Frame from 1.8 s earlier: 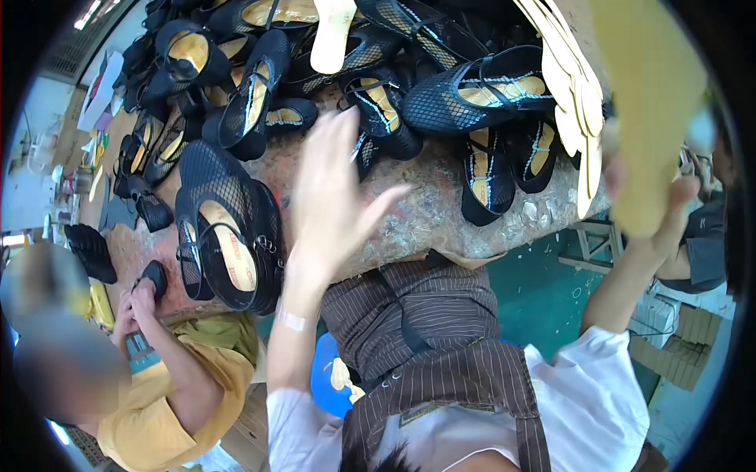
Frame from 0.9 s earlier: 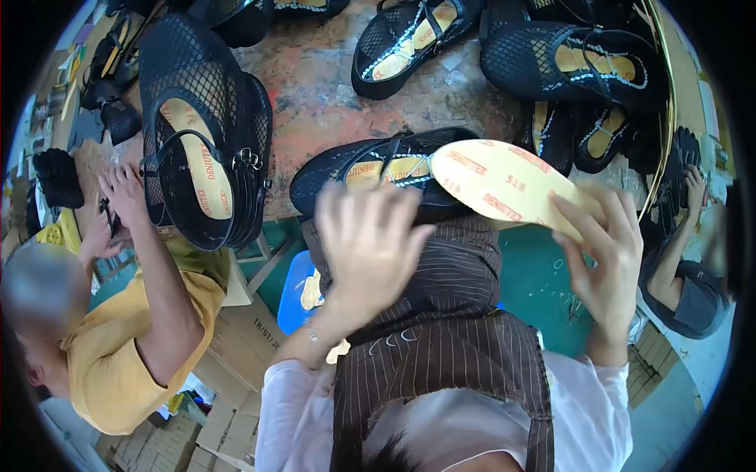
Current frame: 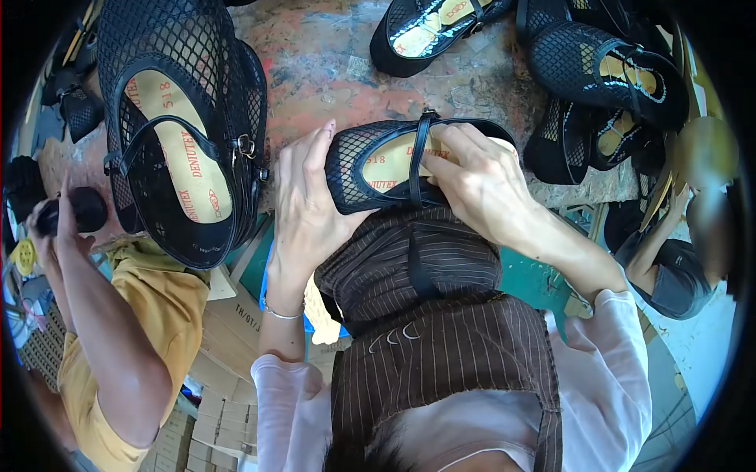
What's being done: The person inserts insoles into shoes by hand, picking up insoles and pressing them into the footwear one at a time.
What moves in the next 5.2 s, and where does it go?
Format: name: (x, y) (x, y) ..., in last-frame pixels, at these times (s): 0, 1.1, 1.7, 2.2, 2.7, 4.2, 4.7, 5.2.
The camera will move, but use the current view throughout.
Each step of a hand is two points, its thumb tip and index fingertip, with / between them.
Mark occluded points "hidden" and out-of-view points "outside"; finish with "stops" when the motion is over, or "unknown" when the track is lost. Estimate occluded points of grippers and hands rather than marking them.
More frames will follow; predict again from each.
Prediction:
black mesh strap shoe: (408, 163) (428, 161) (461, 140) (402, 124) (309, 216) (369, 174) (365, 173) (425, 161)
cream insole with red print: (408, 159) (457, 148) (497, 144) (407, 125) hidden (351, 190) (350, 188) (416, 164)
left hand: (373, 198)/(329, 118) (416, 198)/(427, 140) (411, 174)/(435, 147) (479, 169)/(449, 156) (270, 339)/(269, 272) (339, 212)/(325, 164) (323, 215)/(311, 180) (375, 165)/(378, 144)
right hand: (447, 178)/(429, 155) (482, 178)/(488, 144) (523, 227)/(518, 213) (676, 109)/(667, 109) (673, 128)/(676, 97) (376, 163)/(365, 144) (377, 173)/(362, 143) (429, 155)/(436, 118)

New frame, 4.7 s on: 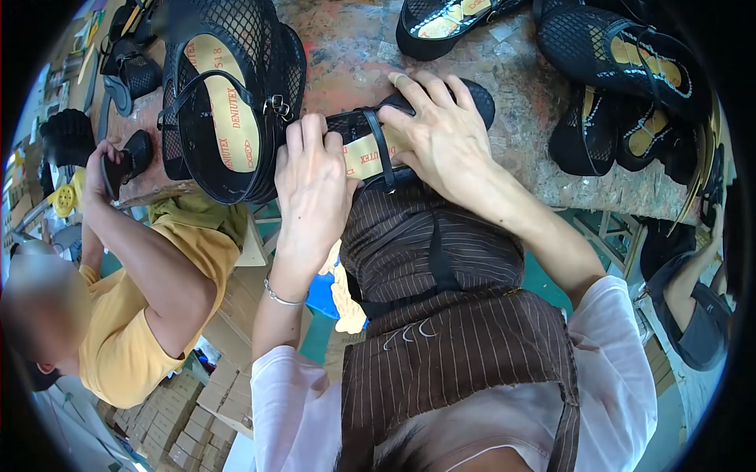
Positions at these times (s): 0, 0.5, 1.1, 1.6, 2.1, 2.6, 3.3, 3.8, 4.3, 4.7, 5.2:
black mesh strap shoe: (384, 142) (438, 134) (437, 134) (437, 129) (435, 128) (435, 126) (117, 8) (199, 70) (200, 78) stops
black mesh strap shoe: (451, 21) (451, 21) (451, 21) (451, 21) (451, 21) (451, 21) (451, 21) (451, 21) (444, 92) (416, 116) (445, 120)
cream insole with red print: (369, 153) (429, 135) (427, 139) (425, 131) (415, 129) (413, 130) (308, 108) (207, 103) stops
cream insole with red print: hidden hidden hidden hidden hidden hidden hidden hidden (641, 91) (560, 155) (473, 115)
left hand: (346, 182)/(337, 146) (393, 134)/(397, 116) (404, 142)/(396, 128) (398, 130)/(398, 112) (401, 173)/(380, 129) (389, 165)/(376, 126) (180, 98)/(160, 109) (269, 132)/(214, 133) (461, 195)/(447, 189) (518, 178)/(520, 151) (389, 151)/(370, 71)
right hand: (399, 147)/(385, 116) (450, 135)/(455, 98) (452, 136)/(453, 104) (453, 122)/(447, 107) stops

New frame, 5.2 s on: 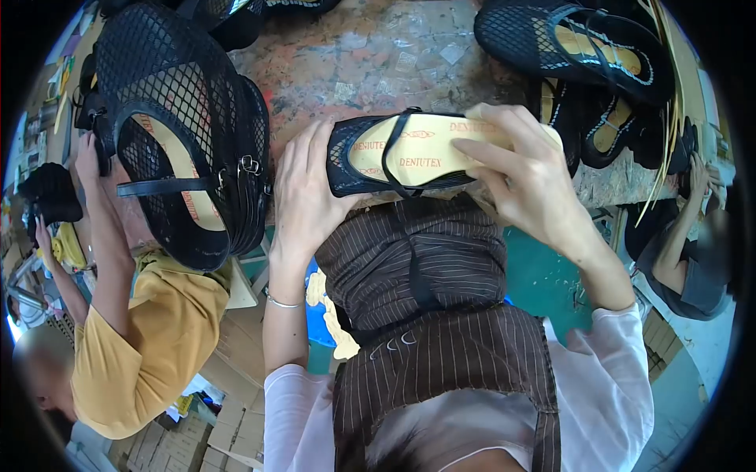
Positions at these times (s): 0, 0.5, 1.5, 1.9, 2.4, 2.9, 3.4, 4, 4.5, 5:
black mesh strap shoe: (408, 153) (406, 156) (398, 155) (408, 155) (411, 157) (404, 158) (390, 159) (433, 131) (312, 63) (312, 63)
black mesh strap shoe: (579, 50) (579, 50) (579, 50) (579, 50) (579, 50) (579, 50) (579, 50) (579, 50) (579, 50) (419, 120)
cream insole with red print: (431, 150) (420, 152) (395, 149) (425, 143) (429, 143) (418, 144) (415, 146) (421, 123) (317, 83) (317, 83)
left hand: (358, 191)/(329, 117) (365, 188)/(332, 124) (363, 190)/(338, 122) (386, 191)/(413, 152) (419, 177)/(450, 138) (417, 188)/(436, 139) (431, 195)/(429, 144) (525, 165)/(498, 155) (552, 111)/(590, 65) (348, 224)/(346, 200)
right hand: (486, 171)/(469, 146) (486, 176)/(468, 144) (430, 172)/(415, 153) (467, 151)/(453, 116) (486, 152)/(478, 102) (464, 147)/(456, 111) (473, 140)/(470, 127) (685, 82)/(684, 80) unknown

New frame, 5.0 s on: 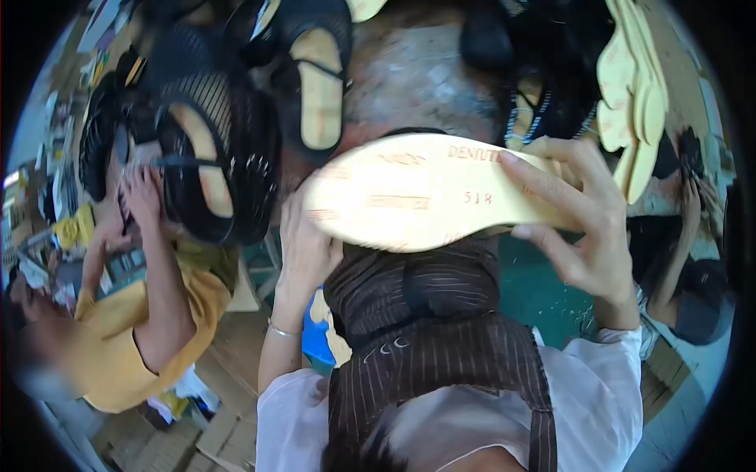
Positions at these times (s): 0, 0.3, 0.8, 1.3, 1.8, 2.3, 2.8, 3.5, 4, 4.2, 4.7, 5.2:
black mesh strap shoe: (408, 132) (345, 188) (353, 186) (351, 184) (355, 180) (376, 178) (397, 163) outside (305, 75) (297, 111) stops
black mesh strap shoe: outside outside outside outside outside outside outside outside outside outside (406, 173) (367, 219)
cream insole with red print: (437, 192) (418, 169) (368, 182) (357, 179) (360, 173) (396, 167) (402, 162) outside (311, 98) (300, 104) stops
cream insole with red print: hidden hidden hidden hidden hidden hidden hidden hidden (597, 83) (556, 145) (513, 155) (440, 181)
left hand: (343, 225)/(342, 201) (344, 218)/(301, 164) (347, 215)/(292, 165) (347, 217)/(288, 164) (361, 213)/(360, 191) (377, 212)/(399, 167) (383, 201)/(354, 198) (349, 92)/(327, 82) (345, 152)/(319, 136) (509, 22)/outside (454, 208)/(461, 191) (393, 239)/(382, 205)
right hand: (524, 228)/(510, 159) (481, 185)/(453, 152) (421, 202)/(390, 175) (393, 187)/(369, 167) (396, 182)/(382, 160) (443, 164)/(440, 127) (587, 129)/(590, 108) unknown

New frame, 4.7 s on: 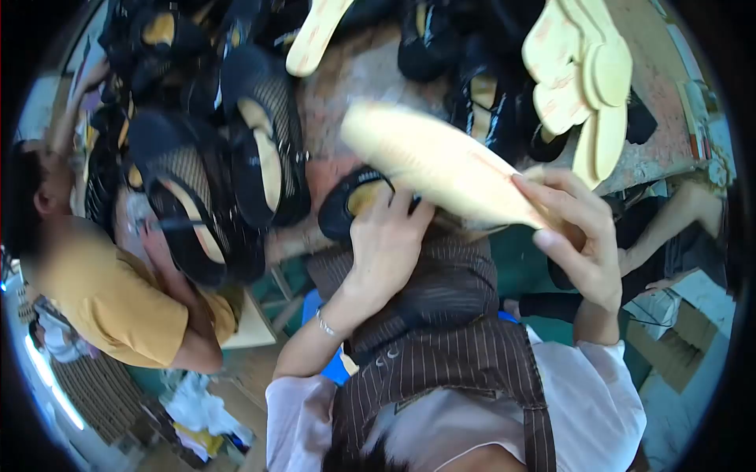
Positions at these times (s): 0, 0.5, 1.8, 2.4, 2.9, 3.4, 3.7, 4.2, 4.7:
black mesh strap shoe: (366, 201) (342, 248) (343, 208) (343, 204) (342, 204) (355, 198) (359, 194) stops
cream insole with red print: (446, 168) (391, 205) (354, 202) (358, 197) (357, 197) (373, 182) stops
left hand: (418, 225)/(423, 207) (373, 261)/(353, 233) (350, 252)/(296, 212) (358, 244)/(347, 229) (355, 245)/(346, 224) (362, 231)/(362, 206) (369, 235)/(360, 182) (364, 225)/(352, 177) (364, 220)/(351, 179)
right hand: (531, 240)/(520, 181) (467, 203)/(430, 178) (385, 206)/(361, 194) (388, 206)/(362, 195) (380, 205)/(360, 194) (412, 194)/(401, 171) (401, 191)/(397, 156) (404, 188)/(385, 159) (408, 186)/(386, 161)

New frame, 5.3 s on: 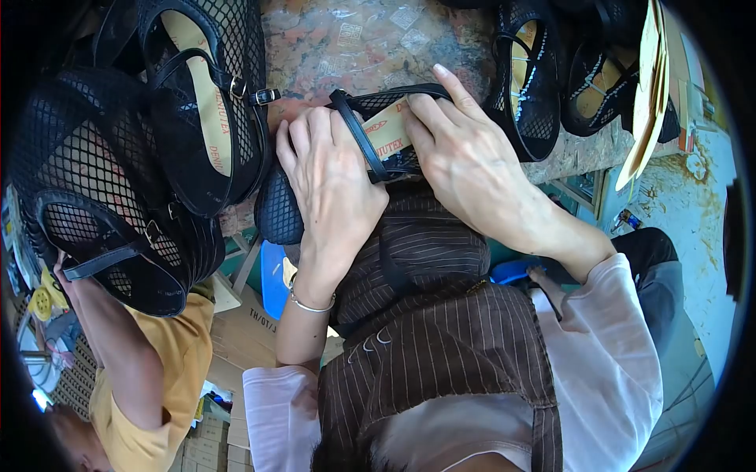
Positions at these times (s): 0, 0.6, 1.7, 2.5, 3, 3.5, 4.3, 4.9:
black mesh strap shoe: (100, 201) (100, 201) (100, 201) (100, 201) (112, 167) (120, 165) (123, 153) (142, 131)
black mesh strap shoe: hidden hidden hidden hidden hidden (312, 99) (397, 52) hidden
black mesh strap shoe: (207, 100) (207, 100) (207, 100) (207, 100) (246, 91) (288, 84) (346, 67) hidden
black mesh strap shoe: (360, 147) (362, 152) (368, 151) (514, 204) (176, 70) (240, 97) (292, 109) hidden
cream insole with red print: (115, 229) (115, 229) (115, 229) (115, 229) (129, 191) (134, 187) (140, 176) (150, 151)
cream insole with red print: (382, 132) (389, 140) (383, 136) (266, 92) (185, 75) (268, 95) hidden hidden
left hand: (361, 170)/(345, 127) (362, 172)/(354, 119) (371, 177)/(365, 157) (117, 314)/(85, 321) (142, 258)/(158, 217) (144, 265)/(150, 213) (153, 254)/(156, 213) (170, 242)/(154, 210)
right hand: (425, 145)/(425, 127) (421, 141)/(412, 122) (431, 149)/(426, 121) (637, 371)/(637, 295) (244, 193)/(223, 138) (320, 228)/(335, 212) (344, 199)/(359, 125) (85, 300)/(25, 259)

